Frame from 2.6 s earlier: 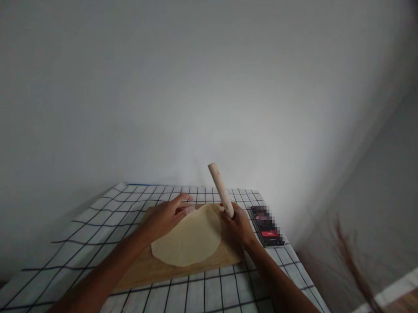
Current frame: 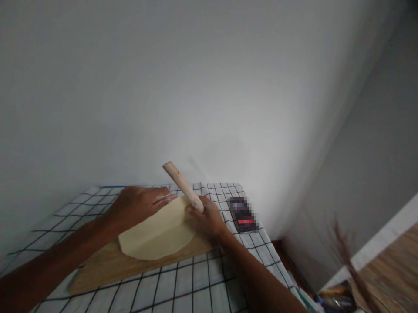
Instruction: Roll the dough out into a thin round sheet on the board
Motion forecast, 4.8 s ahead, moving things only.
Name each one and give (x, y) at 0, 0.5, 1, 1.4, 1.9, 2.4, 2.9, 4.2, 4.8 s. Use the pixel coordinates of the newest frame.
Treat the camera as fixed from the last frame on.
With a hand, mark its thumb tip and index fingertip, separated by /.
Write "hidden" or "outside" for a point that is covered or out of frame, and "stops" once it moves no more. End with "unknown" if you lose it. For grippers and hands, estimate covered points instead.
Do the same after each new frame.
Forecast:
wooden rolling pin: (187, 190) (201, 185) (208, 183) (213, 182) (208, 185) (206, 184) (201, 187) (207, 185) (206, 186)
round sheet of dough: (160, 230) (158, 222) (134, 189) (157, 229) (159, 230) (158, 228) (158, 228) (154, 235) (154, 235)
left hand: (169, 198)/(164, 202) (163, 182)/(157, 188) (167, 169)/(160, 171) (189, 244)/(184, 253) (167, 201)/(164, 205) (167, 198)/(165, 197) (164, 197)/(162, 200) (152, 198)/(159, 192) (169, 225)/(175, 210)
right hand: (190, 210)/(192, 207) (195, 205)/(194, 205) (200, 199)/(198, 198) (203, 196)/(203, 197) (201, 200)/(201, 200) (199, 201)/(200, 202) (196, 205)/(194, 202) (198, 199)/(200, 203) (200, 200)/(201, 206)

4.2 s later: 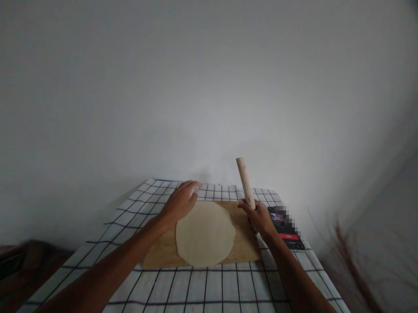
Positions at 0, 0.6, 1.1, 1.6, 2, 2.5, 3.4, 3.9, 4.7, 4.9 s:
wooden rolling pin: (248, 190) (246, 190) (248, 188) (248, 243) (246, 247) (253, 247) (253, 234) (249, 228) (245, 227) (245, 235)
left hand: (199, 194)/(203, 189) (212, 223)/(216, 209) (230, 252)/(239, 230) unknown
right hand: (240, 202)/(240, 207) (242, 203)/(241, 209) (243, 202)/(243, 209) (264, 267)/(260, 249) (261, 267)/(256, 248) (269, 269)/(265, 259) (270, 255)/(267, 247) (270, 253)/(266, 244) (268, 255)/(265, 245) (264, 257)/(262, 248)

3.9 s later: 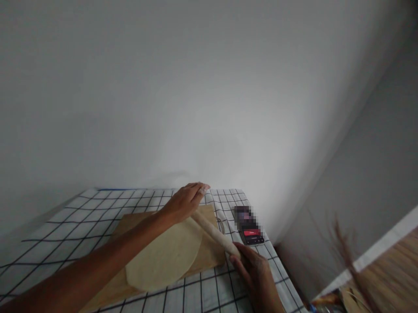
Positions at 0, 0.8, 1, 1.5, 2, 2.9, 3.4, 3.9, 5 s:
wooden rolling pin: (215, 234) (212, 233) (211, 241) (217, 237) (213, 264) (218, 258) (212, 269) (216, 252) (216, 244)
left hand: (207, 191)/(212, 191) (215, 191)/(218, 189) (209, 218)/(216, 209) (217, 209)/(222, 205) (203, 258)/(209, 236) (209, 240)/(214, 223) (198, 254)/(205, 232) unknown
right hand: (234, 255)/(231, 246) (233, 257)/(231, 247) (229, 259)/(228, 250) (235, 254)/(232, 247) (246, 273)/(238, 275) (238, 278)/(237, 268) (233, 286)/(232, 280) (239, 270)/(235, 265) (237, 266)/(234, 256)

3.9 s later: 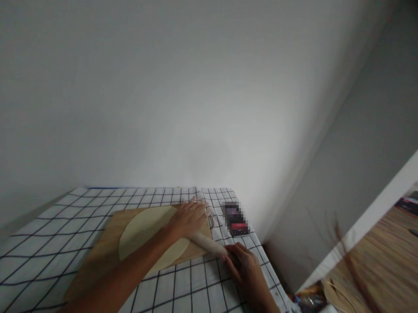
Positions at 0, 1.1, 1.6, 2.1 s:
wooden rolling pin: (205, 243) (205, 237) (200, 257) (204, 244)
right hand: (225, 257)/(222, 253) (223, 255)/(221, 247) (218, 273)/(217, 263) (221, 258)/(219, 254)

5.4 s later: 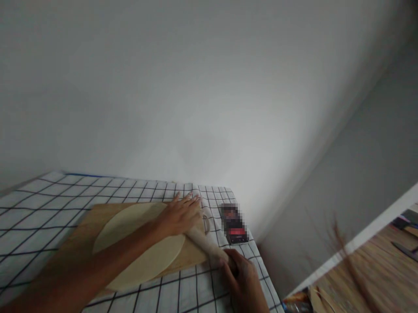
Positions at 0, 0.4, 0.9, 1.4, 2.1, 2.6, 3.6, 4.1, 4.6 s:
wooden rolling pin: (203, 242) (203, 241) (185, 270) (196, 249) (202, 244) (181, 259) (195, 235) (177, 249) (177, 247)
left hand: (197, 212)/(205, 205) (200, 211)/(206, 206) (127, 298)/(151, 260) (178, 225)/(191, 211) (196, 208)/(203, 199) unknown
right hand: (221, 261)/(219, 260) (221, 262)/(220, 262) (205, 297)/(211, 282) (216, 270)/(215, 264) (216, 270)/(216, 264) (207, 287)/(202, 268) (209, 259)/(205, 247) (198, 274)/(195, 257) (204, 265)/(200, 254)

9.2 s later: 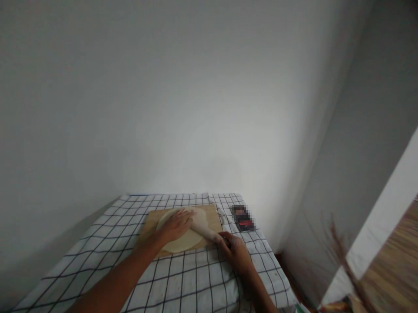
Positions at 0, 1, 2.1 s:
wooden rolling pin: (203, 230) (196, 244) (196, 247)
right hand: (220, 238)/(217, 238) (217, 249)/(216, 240) (218, 250)/(216, 239)

